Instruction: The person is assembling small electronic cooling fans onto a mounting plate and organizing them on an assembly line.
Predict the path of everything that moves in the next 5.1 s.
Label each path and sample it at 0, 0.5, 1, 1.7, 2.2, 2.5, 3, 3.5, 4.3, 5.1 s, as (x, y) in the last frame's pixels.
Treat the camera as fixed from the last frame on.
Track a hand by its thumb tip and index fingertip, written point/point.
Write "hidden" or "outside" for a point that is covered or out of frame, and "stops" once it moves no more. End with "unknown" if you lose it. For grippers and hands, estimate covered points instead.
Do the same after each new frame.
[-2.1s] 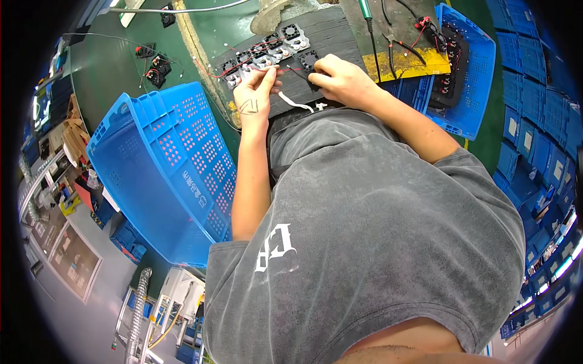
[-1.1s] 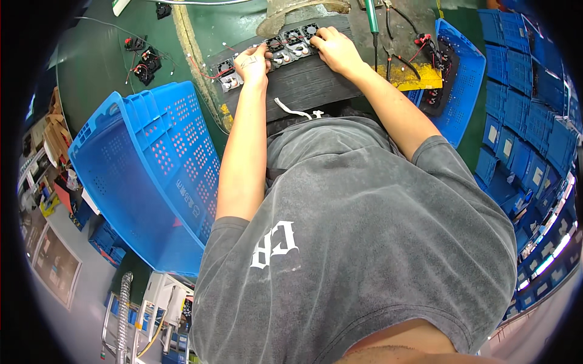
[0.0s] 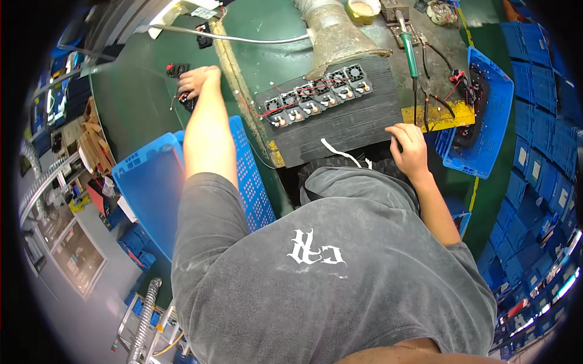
black cooling fan module with wires: (194, 84) (203, 69) (259, 85) (386, 142) (382, 113) (373, 84) (364, 69) stops
black cooling fan module with wires: (204, 35) (204, 35) (204, 35) (204, 35) (204, 35) (204, 35) (204, 35) (204, 35) (204, 35) (190, 80)
left hand: (200, 69)/(180, 78) (207, 73)/(198, 66) (355, 144)/(365, 130) (378, 156)/(385, 151) (352, 122)/(350, 115) (332, 89)/(329, 84) (326, 75)/(318, 76) (310, 97)/(311, 88) (203, 61)/(187, 67) (193, 66)/(194, 72)
right hand: (393, 138)/(390, 128) (394, 137)/(392, 131) (364, 151)/(357, 120) (385, 147)/(380, 132) (388, 131)/(384, 118) (377, 98)/(368, 88) (374, 79)/(362, 68) (375, 87)/(367, 71) (405, 134)/(403, 121) (405, 131)/(402, 121)

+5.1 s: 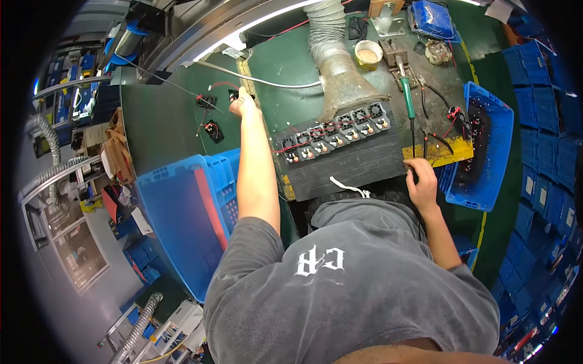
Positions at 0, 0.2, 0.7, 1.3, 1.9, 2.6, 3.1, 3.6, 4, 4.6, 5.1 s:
black cooling fan module with wires: (236, 96) (275, 108) (372, 204) (353, 218) (353, 191) (325, 177) (308, 168) (304, 169) stops
black cooling fan module with wires: (206, 101) (206, 101) (206, 101) (206, 101) (206, 101) (206, 101) (206, 101) (206, 101) (206, 101) (206, 101) (214, 84)
left hand: (240, 85)/(240, 91) (276, 104)/(274, 103) (370, 206)/(377, 190) (361, 218)/(347, 204) (347, 203)/(353, 192) (300, 173)/(296, 174) (287, 157)/(289, 155) (295, 169)/(289, 159) (271, 81)/(250, 78) (181, 112)/(168, 128) (214, 85)/(202, 104)
right hand: (411, 171)/(409, 162) (413, 161)/(409, 154) (384, 196)/(371, 190) (368, 218)/(354, 210) (367, 200)/(358, 190) (333, 188)/(325, 179) (313, 181)/(308, 172) (318, 182)/(312, 172) (380, 182)/(379, 179) (399, 205)/(397, 202) (406, 207)/(405, 203)

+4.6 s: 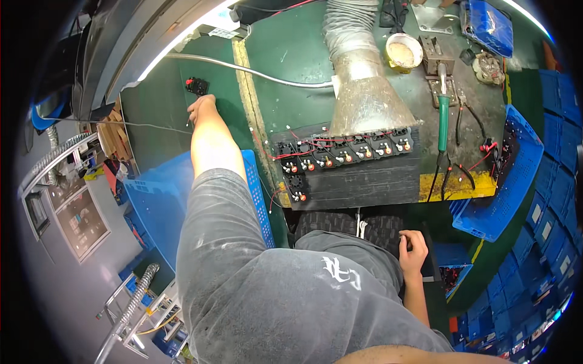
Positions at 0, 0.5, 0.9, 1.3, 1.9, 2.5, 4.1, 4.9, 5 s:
black cooling fan module with wires: (197, 86) (219, 88) (230, 81) (239, 87) (335, 232) (335, 221) (327, 178) (315, 196) (315, 196)
black cooling fan module with wires: hidden hidden hidden (272, 96) (326, 246) (323, 244) hidden (312, 213) (312, 215)
left hand: (194, 108)/(181, 124) (227, 80)/(216, 99) (237, 76)/(235, 87) (227, 87)/(241, 80) (324, 205)/(337, 211) (331, 217)/(347, 219) (295, 163)/(295, 162) (289, 190)/(291, 180) (287, 192)/(290, 181)
right hand: (404, 237)/(403, 234) (412, 240)/(411, 235) (416, 232)/(415, 228) (419, 216)/(417, 213) (367, 216)/(333, 220) (362, 231)/(352, 220) (334, 191)/(328, 181) (326, 219)/(323, 202) (321, 225)/(319, 206)

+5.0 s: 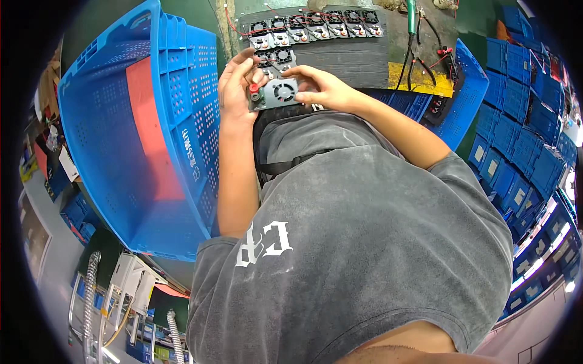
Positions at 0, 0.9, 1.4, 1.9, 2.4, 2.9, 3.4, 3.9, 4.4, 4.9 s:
black cooling fan module with wires: (275, 94) (313, 70) (313, 62) (317, 70) (332, 102) (328, 101) (319, 77) (301, 57) stops
left hand: (248, 61)/(252, 49) (290, 62)/(297, 58) (301, 66)/(292, 50) (315, 83)/(318, 64) (325, 114)/(325, 101) (316, 100)/(312, 96) (278, 55)/(276, 56) (254, 52)/(250, 52) (251, 60)/(241, 57) (285, 56)/(279, 42)
right hand: (294, 98)/(286, 81) (326, 68)/(325, 47) (324, 68)/(318, 51) (332, 75)/(319, 55) (345, 111)/(335, 100) (341, 114)/(334, 103) (330, 94)/(324, 82) (309, 73)/(302, 64) (306, 76)/(301, 63) (304, 71)/(297, 55)

